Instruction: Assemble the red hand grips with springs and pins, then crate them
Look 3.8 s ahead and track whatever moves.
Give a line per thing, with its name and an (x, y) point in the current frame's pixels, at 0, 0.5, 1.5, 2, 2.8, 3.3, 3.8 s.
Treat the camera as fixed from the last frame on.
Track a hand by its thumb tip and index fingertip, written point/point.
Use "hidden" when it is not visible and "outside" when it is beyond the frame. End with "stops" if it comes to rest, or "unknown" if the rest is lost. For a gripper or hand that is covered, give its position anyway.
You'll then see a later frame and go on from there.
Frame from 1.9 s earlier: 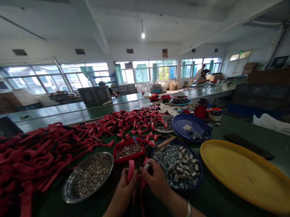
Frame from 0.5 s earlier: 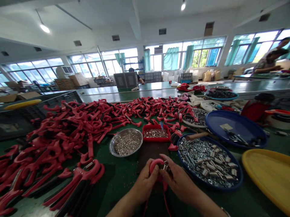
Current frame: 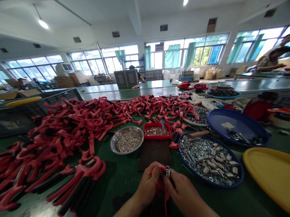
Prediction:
red and black hand grip: (162, 177) (162, 180) (160, 156) (157, 155) (159, 157) stops
left hand: (158, 165)/(163, 172) (161, 167)/(164, 177) (165, 171)/(158, 143) (155, 134)/(154, 133) (158, 147)/(155, 148) (155, 152)/(155, 153) (160, 149)/(158, 150)
right hand: (163, 175)/(162, 180) (164, 181)/(162, 179) (153, 129)/(154, 126) (160, 131)/(159, 130) (168, 149)/(166, 150) (169, 151)/(165, 150) (172, 153)/(166, 150)

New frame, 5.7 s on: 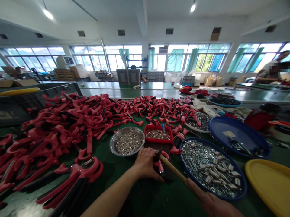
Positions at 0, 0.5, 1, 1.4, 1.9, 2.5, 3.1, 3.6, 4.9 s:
wooden-handled hammer: hidden (182, 163) (211, 142) (210, 149) stops
small blue glue tube: (163, 128) (163, 128) (163, 128) (163, 128) (163, 128) (172, 142) (172, 153) (167, 146) (169, 127)
left hand: (164, 184)/(157, 153) (163, 185)/(158, 151) (151, 170)/(161, 160) (157, 160)/(157, 162) (153, 159)/(152, 151) (151, 156)/(153, 152) (150, 157)/(148, 149) (150, 155)/(148, 149) (141, 148)/(142, 143)

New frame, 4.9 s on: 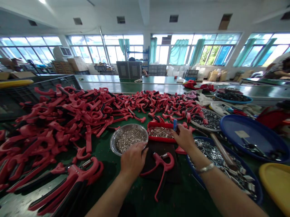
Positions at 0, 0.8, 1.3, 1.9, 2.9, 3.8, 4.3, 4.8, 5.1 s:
small blue glue tube: (175, 125) (161, 130) stops
left hand: (145, 148)/(146, 143) (132, 142)/(133, 142) (132, 139)/(133, 139) (160, 159)/(160, 160) (164, 155)/(162, 160) (157, 151)/(156, 154) (155, 155)/(158, 153) (157, 155)/(159, 153) (162, 158)/(165, 155)
right hand: (173, 130)/(174, 129) (136, 140)/(137, 137) (162, 145)/(160, 146) (171, 151)/(168, 152) (164, 156)/(161, 155) (165, 159)/(164, 161) (165, 160)/(163, 161) (166, 162)/(163, 160) (172, 170)/(163, 162)

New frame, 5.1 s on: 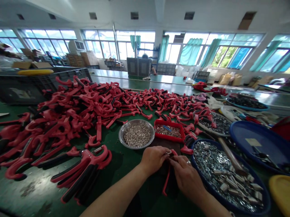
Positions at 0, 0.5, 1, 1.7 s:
left hand: (168, 155)/(171, 152) (167, 157)/(172, 147) (167, 158)/(171, 149) (169, 166)/(173, 160)
right hand: (177, 167)/(168, 159) (181, 172)/(170, 159) (182, 174)/(170, 159) (234, 160)/(242, 151)

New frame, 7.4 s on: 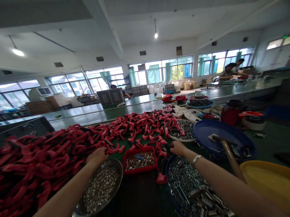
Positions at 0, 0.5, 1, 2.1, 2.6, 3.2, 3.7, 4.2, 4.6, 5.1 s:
red grip handle half: (110, 151) (153, 143) (179, 191) hidden (183, 196) (177, 203) (175, 207) (188, 141) (184, 166) (187, 178)
small steel spring: hidden hidden hidden (228, 192) (203, 197) (198, 206) (195, 210) hidden hidden hidden
left hand: (110, 154)/(109, 152) (160, 143)/(161, 144) (184, 200)/(185, 198) unknown
right hand: (168, 148)/(169, 146) (160, 154)/(157, 151) (208, 191)/(204, 189) (231, 192)/(225, 187) (202, 192)/(203, 196) (195, 196)/(199, 205) (194, 205)/(193, 211) unknown

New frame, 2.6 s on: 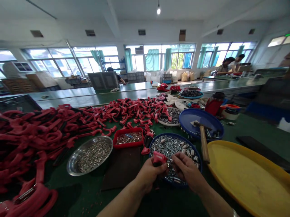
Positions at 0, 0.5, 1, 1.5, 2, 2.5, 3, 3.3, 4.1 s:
red grip handle half: (158, 159) (152, 164) (150, 165) (171, 123) (165, 142) (166, 151) (163, 155) (160, 158) (154, 162)
small steel spring: (172, 160) (168, 165) (164, 166) hidden hidden hidden (192, 159) (177, 157) (168, 163)
left hand: (170, 165)/(165, 160) (164, 169)/(159, 166) (160, 171)/(157, 168) (178, 124)/(177, 126) (165, 146)/(164, 145) (162, 153)/(165, 153) unknown
right hand: (172, 156)/(173, 159) (167, 159)/(169, 165) (163, 163)/(163, 168) unknown

